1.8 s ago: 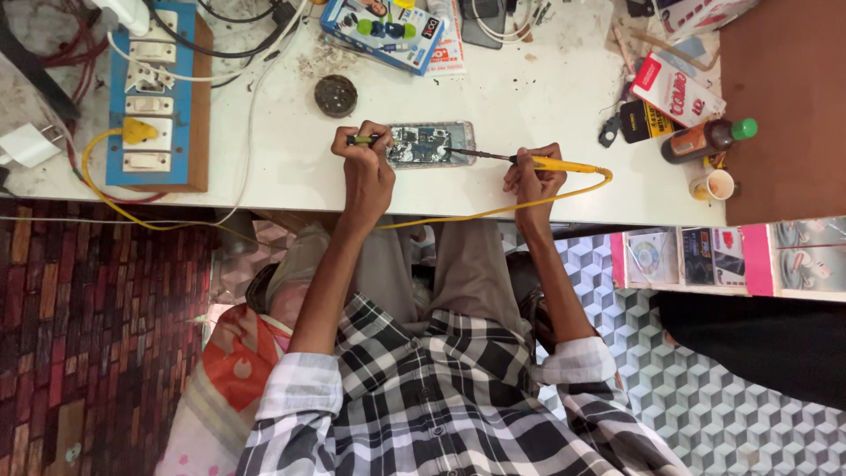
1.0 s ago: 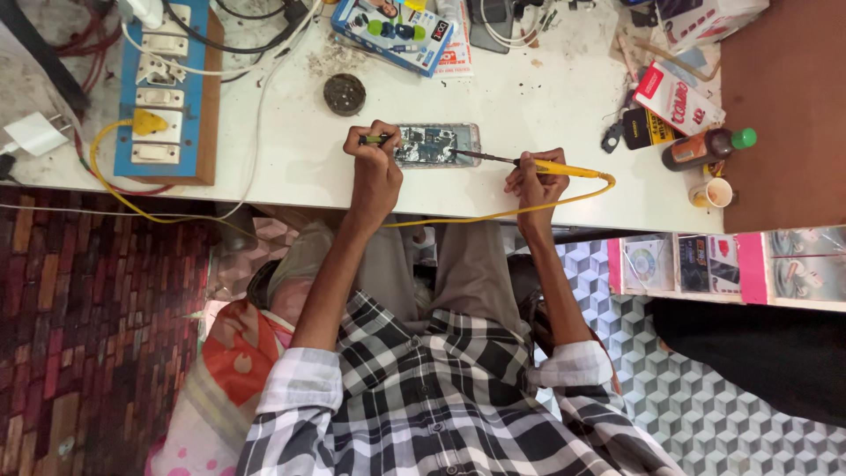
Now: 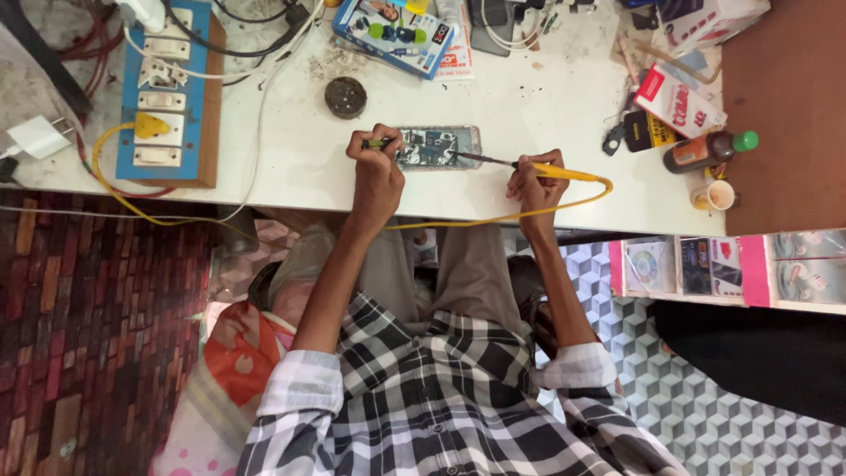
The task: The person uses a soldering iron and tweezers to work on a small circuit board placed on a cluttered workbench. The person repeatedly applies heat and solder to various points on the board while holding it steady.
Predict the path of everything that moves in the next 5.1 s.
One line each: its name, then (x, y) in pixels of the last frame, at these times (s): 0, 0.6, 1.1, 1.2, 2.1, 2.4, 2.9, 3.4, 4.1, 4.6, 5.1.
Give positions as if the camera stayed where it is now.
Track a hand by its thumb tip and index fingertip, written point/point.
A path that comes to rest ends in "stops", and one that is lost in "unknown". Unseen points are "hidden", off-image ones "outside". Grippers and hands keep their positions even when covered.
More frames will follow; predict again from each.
right hand: (526, 155)/(532, 163) (525, 153)/(528, 161) (530, 153)/(532, 163) (530, 153)/(533, 162) (539, 151)/(538, 164) (545, 153)/(544, 167) (538, 154)/(539, 165) (533, 156)/(537, 164) (530, 156)/(537, 163) (527, 155)/(533, 164) (535, 154)/(536, 165)

